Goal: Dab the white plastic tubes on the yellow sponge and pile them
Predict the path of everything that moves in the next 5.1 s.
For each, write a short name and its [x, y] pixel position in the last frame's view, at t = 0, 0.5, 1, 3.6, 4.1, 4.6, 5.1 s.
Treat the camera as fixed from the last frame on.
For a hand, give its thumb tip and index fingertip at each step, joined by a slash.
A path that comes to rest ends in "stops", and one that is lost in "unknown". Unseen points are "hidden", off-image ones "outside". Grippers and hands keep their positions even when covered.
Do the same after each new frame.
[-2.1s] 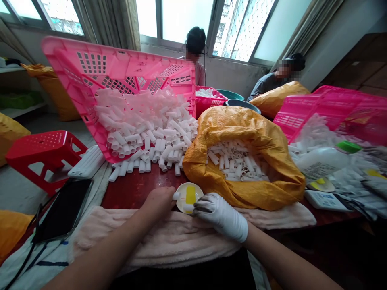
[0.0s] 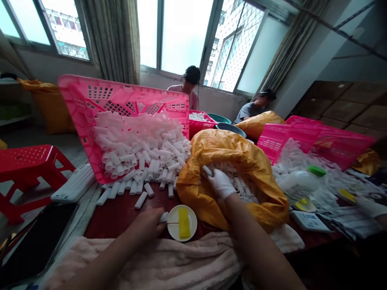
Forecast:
slim white plastic tube: [207, 171] [184, 210] [185, 215] hidden hidden hidden hidden
white plastic tube: [141, 201] [141, 201] [141, 201] [145, 199] [161, 210] [164, 222] [164, 222]
slim white plastic tube: hidden hidden hidden hidden hidden [213, 168] [185, 209]
left hand: [164, 221]/[162, 223] [165, 222]/[163, 224] [167, 222]/[163, 224] [142, 204]/[140, 200] [160, 214]/[158, 216] [162, 224]/[164, 225] [165, 224]/[163, 226]
right hand: [204, 175]/[205, 176] [192, 211]/[184, 208] [195, 217]/[187, 212] unknown

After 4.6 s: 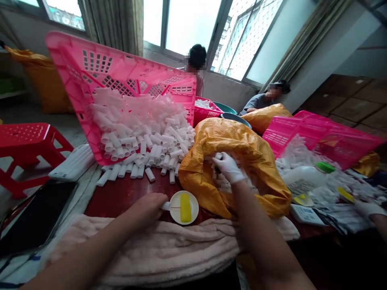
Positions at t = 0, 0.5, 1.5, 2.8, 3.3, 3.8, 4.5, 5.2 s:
white plastic tube: [166, 206] [166, 206] [166, 205] [171, 206] [186, 248] hidden hidden hidden
slim white plastic tube: [218, 156] [187, 195] [186, 206] [182, 203] hidden hidden hidden hidden
white plastic tube: [150, 175] [150, 175] [150, 175] [150, 175] [150, 175] [160, 185] [167, 203] [168, 203]
slim white plastic tube: hidden hidden hidden hidden hidden hidden [204, 192] [185, 202]
left hand: [162, 208]/[164, 209] [165, 208]/[163, 210] [166, 207]/[163, 210] [176, 209]/[169, 208] [179, 245]/[186, 232] [154, 187]/[155, 187] [165, 207]/[163, 209] [166, 206]/[164, 208]
right hand: [215, 160]/[214, 163] [194, 194]/[191, 192] [195, 210]/[187, 206] [183, 203]/[180, 197] unknown

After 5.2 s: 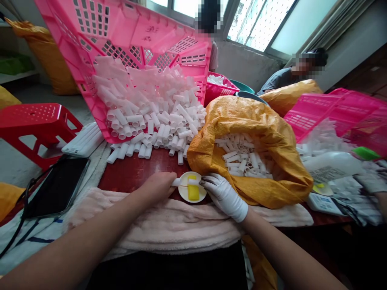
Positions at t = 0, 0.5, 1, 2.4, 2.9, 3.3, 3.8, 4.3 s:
slim white plastic tube: [194, 182] [196, 185] [191, 199] hidden hidden hidden hidden hidden
white plastic tube: hidden hidden hidden hidden [153, 166] [115, 185] stops
white plastic tube: hidden hidden hidden hidden hidden [162, 160] [172, 180] [173, 178]
slim white plastic tube: hidden hidden hidden hidden hidden [235, 142] [203, 174] [196, 177]
left hand: [174, 185]/[173, 186] [173, 184]/[172, 186] [174, 184]/[172, 186] [116, 158]/[123, 155] [155, 172]/[158, 161] [159, 148]/[166, 157] [172, 184]/[170, 185] [172, 182]/[170, 183]
right hand: [205, 187]/[196, 181] [206, 188]/[199, 182] [200, 203]/[193, 200] [238, 214]/[235, 204] [252, 166]/[249, 163] [224, 144]/[228, 144] [208, 177]/[204, 169] [204, 181]/[196, 175]

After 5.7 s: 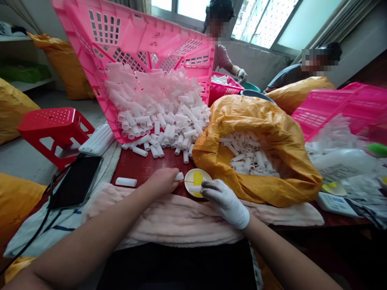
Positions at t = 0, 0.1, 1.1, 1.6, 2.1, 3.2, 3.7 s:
white plastic tube: [126, 182] [126, 182] [126, 182] [137, 166] [178, 174] [183, 177] [183, 179]
white plastic tube: [179, 176] [179, 174] [205, 224] hidden hidden hidden hidden
slim white plastic tube: [195, 189] [197, 182] [223, 228] hidden hidden hidden hidden
left hand: [180, 179]/[175, 179] [180, 177]/[176, 177] [183, 223]/[193, 213] [138, 173]/[139, 167] [176, 175]/[180, 173] [182, 180]/[178, 181] [181, 181]/[178, 181]
right hand: [206, 194]/[200, 190] [209, 182]/[206, 175] [225, 224]/[219, 215] [306, 246]/[302, 240] [230, 143]/[232, 142] unknown

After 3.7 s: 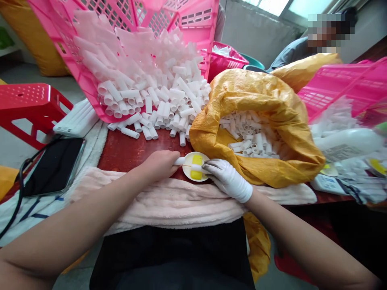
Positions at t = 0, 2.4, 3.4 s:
white plastic tube: hidden [174, 141] [180, 161]
left hand: [178, 164]/[175, 164] [184, 151]/[181, 147] [181, 163]/[176, 163]
right hand: [209, 172]/[201, 168] [232, 136]/[236, 136] [209, 168]/[199, 163]

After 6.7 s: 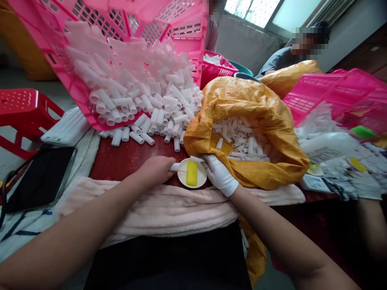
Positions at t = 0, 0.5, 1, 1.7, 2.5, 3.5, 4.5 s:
white plastic tube: [175, 167] [176, 166] [176, 165] [184, 168] hidden hidden hidden
slim white plastic tube: [197, 160] [190, 168] [191, 178] [190, 167] hidden hidden hidden
white plastic tube: [177, 144] [177, 144] [177, 144] [177, 144] hidden [176, 168] [176, 168]
slim white plastic tube: hidden hidden hidden hidden hidden [197, 158] [195, 173]
left hand: [175, 170]/[171, 171] [177, 168]/[171, 170] [177, 168]/[170, 169] [182, 172]/[178, 169] [174, 149]/[178, 148] [179, 170]/[172, 172] [177, 171]/[173, 172]
right hand: [202, 162]/[197, 158] [202, 174]/[194, 171] [201, 185]/[195, 185] [192, 159]/[190, 165] [280, 232]/[281, 233] [202, 163]/[196, 157] [203, 178]/[199, 171]

